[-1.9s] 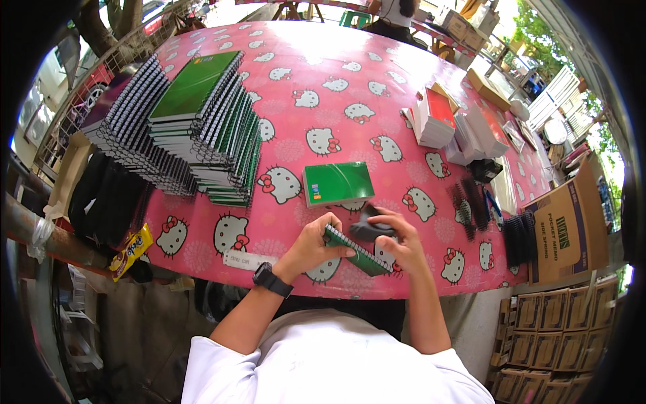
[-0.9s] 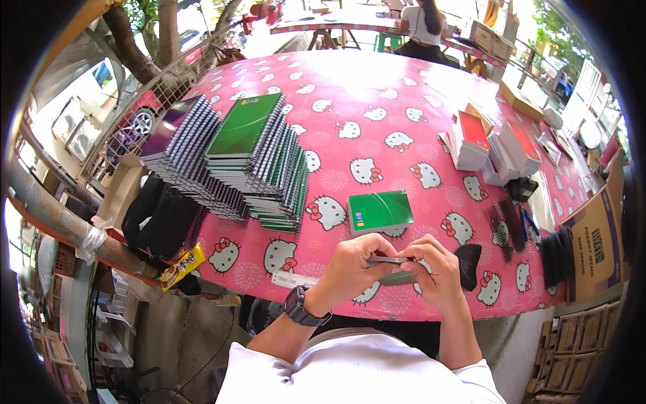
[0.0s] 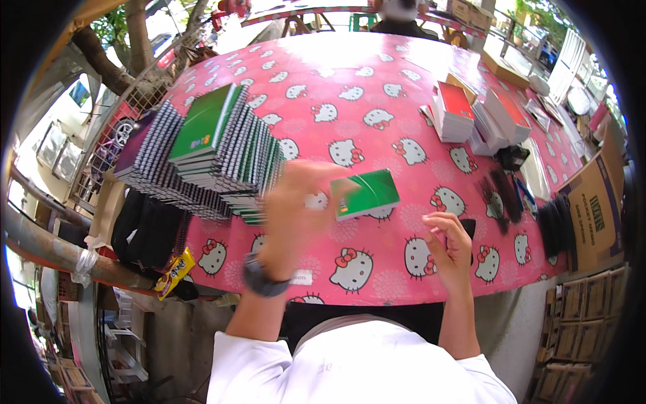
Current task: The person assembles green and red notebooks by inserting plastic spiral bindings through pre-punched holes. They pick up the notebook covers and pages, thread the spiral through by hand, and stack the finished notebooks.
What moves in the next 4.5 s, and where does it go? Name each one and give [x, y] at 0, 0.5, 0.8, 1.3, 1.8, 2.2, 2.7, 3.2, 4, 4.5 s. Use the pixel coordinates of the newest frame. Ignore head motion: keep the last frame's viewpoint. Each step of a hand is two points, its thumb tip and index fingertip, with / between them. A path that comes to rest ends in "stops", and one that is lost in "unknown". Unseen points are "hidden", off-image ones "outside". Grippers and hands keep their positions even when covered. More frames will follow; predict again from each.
green pocket notebook: [364, 193] [370, 188] [370, 188] [370, 188] [377, 188] [373, 239] stops
black plastic spiral coil: hidden hidden hidden hidden hidden hidden hidden [486, 203] [428, 262] [434, 270]
left hand: [349, 194]/[335, 171] [363, 213]/[365, 197] [362, 211]/[365, 196] [363, 207]/[365, 195] [355, 208]/[365, 194] [360, 251]/[350, 218] [382, 246]/[399, 239] [387, 245]/[396, 239] [406, 261]/[412, 245] [408, 263]/[409, 250]
right hand: [425, 234]/[425, 221] [413, 243]/[411, 235] [412, 244]/[410, 235] [419, 241]/[418, 232] [421, 219]/[405, 211] [391, 242]/[395, 221] [483, 195]/[485, 189] [479, 205]/[479, 191] [419, 261]/[414, 238] [455, 250]/[467, 222]

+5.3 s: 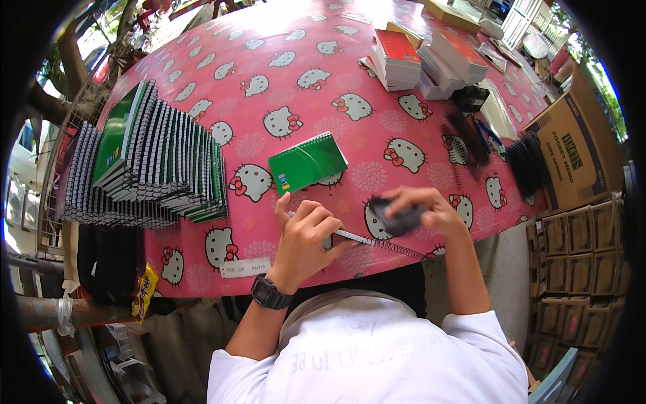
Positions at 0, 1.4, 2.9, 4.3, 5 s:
green pocket notebook: [331, 232] [333, 237] [340, 236] [120, 132] [120, 132]
black curved rubber pad: [396, 215] [341, 213] [410, 175] [391, 177] [392, 177]
black plastic spiral coil: [389, 246] [339, 242] [342, 234] [140, 119] [140, 119]
left hand: [349, 243]/[339, 231] [334, 233]/[316, 216] [335, 215]/[329, 203] [337, 187]/[336, 166] [318, 183]/[312, 165]
right hand: [420, 236]/[394, 215] [353, 226]/[339, 208] [343, 219]/[343, 211] [381, 196]/[387, 179] [379, 196]/[386, 180]

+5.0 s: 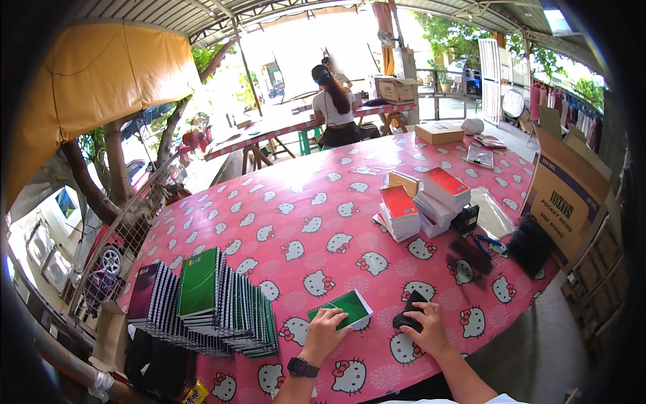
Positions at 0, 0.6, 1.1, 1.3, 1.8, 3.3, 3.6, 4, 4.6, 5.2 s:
green pocket notebook: [339, 311] [340, 311] [340, 311] [340, 310] [340, 310] [342, 303] [353, 315] [360, 353] [360, 358] [360, 348]
black curved rubber pad: [411, 312] [410, 313] [410, 313] [411, 312] [399, 281] stops
left hand: [351, 328]/[346, 315] [351, 326]/[344, 316] [350, 327]/[343, 317] [351, 327]/[344, 316] [350, 326]/[344, 315] [339, 312]/[339, 305] [339, 323]/[322, 305] [351, 353]/[343, 346] [343, 357]/[340, 355] [368, 348]/[378, 340]

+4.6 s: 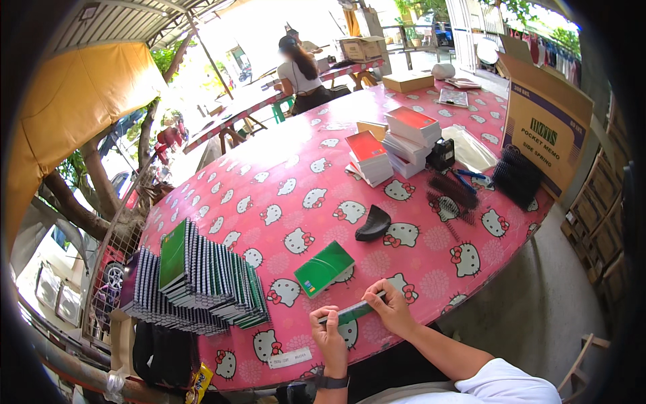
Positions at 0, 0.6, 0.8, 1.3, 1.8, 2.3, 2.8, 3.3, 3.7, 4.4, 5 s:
green pocket notebook: [351, 312] [347, 301] [347, 301] [343, 302] [349, 297] [350, 300] [349, 304] [346, 304] [346, 306] [349, 316] [358, 313]
black curved rubber pad: [373, 224] [373, 224] [373, 224] [373, 224] [373, 224] [373, 224] [373, 224] [372, 226] [383, 243] [389, 308] [373, 296]
black plastic spiral coil: hidden hidden [440, 207] [428, 209] [396, 278] [397, 282] [396, 291] [409, 292] [408, 297] [392, 318] [383, 311]
left hand: [330, 312]/[327, 310] [355, 299]/[363, 288] [358, 298]/[363, 290] [359, 297]/[363, 288] [362, 298]/[367, 288] [361, 297]/[363, 290] [369, 301]/[368, 291] [380, 300]/[378, 288] [383, 301]/[377, 291] [372, 317]/[363, 300] [376, 318]/[356, 289]
right hand: [365, 294]/[368, 296] [432, 212]/[437, 202] [434, 211]/[437, 202] [425, 219]/[417, 203] [395, 279]/[391, 270] [388, 290]/[382, 282] [386, 296]/[376, 284] [369, 244]/[371, 213] [378, 255]/[381, 237] [404, 313]/[385, 308] [384, 309]/[372, 298]

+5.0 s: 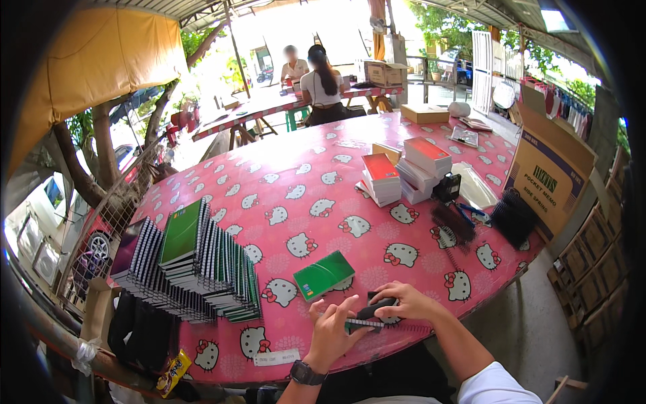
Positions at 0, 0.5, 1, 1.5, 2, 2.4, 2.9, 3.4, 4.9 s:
green pocket notebook: [353, 323] [352, 324] [356, 323] [359, 303] [364, 305] [366, 304] [362, 304] [363, 309] [299, 292]
black curved rubber pad: [376, 306] [369, 306] [369, 300] [390, 272] stops
black plastic spiral coil: [378, 324] [359, 319] [358, 318] [361, 297] [370, 298] [368, 294] [368, 297] [369, 308] [295, 272]
left hand: [369, 331]/[356, 299] [340, 321]/[329, 301] [337, 320]/[334, 306] [351, 301]/[349, 289] [360, 304]/[354, 288] [357, 300]/[351, 286] [358, 303]/[350, 291] [358, 313]/[352, 305] [282, 285]/[266, 266]
right hand: [381, 322]/[369, 310] [376, 314]/[361, 306] [373, 316]/[357, 306] [364, 302]/[362, 279] [357, 320]/[359, 274] [364, 297]/[365, 280] [358, 306]/[359, 289] [355, 317]/[367, 300] [364, 291]/[369, 252]

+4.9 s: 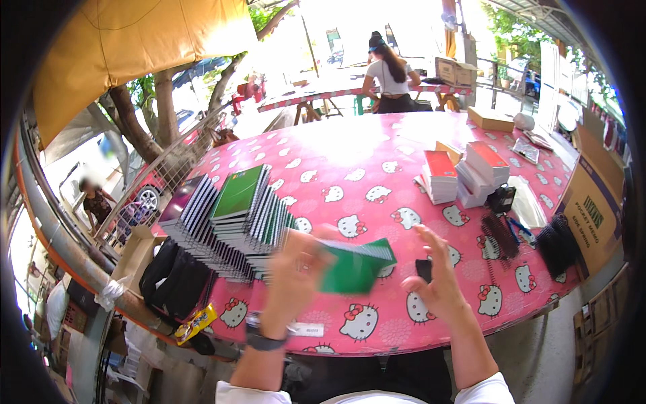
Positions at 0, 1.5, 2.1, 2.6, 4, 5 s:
green pocket notebook: [341, 267] [237, 186] stops
green pocket notebook: [373, 255] [371, 256] [371, 253] [372, 254] [388, 295] [386, 296]
black curved rubber pad: [425, 270] [448, 265] [446, 234] [445, 237] [452, 237] [452, 237]
black plastic spiral coil: [341, 246] [255, 185] stops
black plastic spiral coil: hidden hidden hidden hidden [490, 243] [429, 299]
left hand: [326, 255]/[316, 234] [373, 276]/[369, 262] [370, 271]/[366, 260] [369, 265]/[365, 257] [389, 301]/[399, 292] [399, 301]/[400, 292]
right hand: [402, 279]/[415, 242] [432, 279]/[448, 259] [433, 243]/[445, 225] [433, 247]/[436, 235] [481, 243]/[484, 241] [426, 300]/[421, 290]

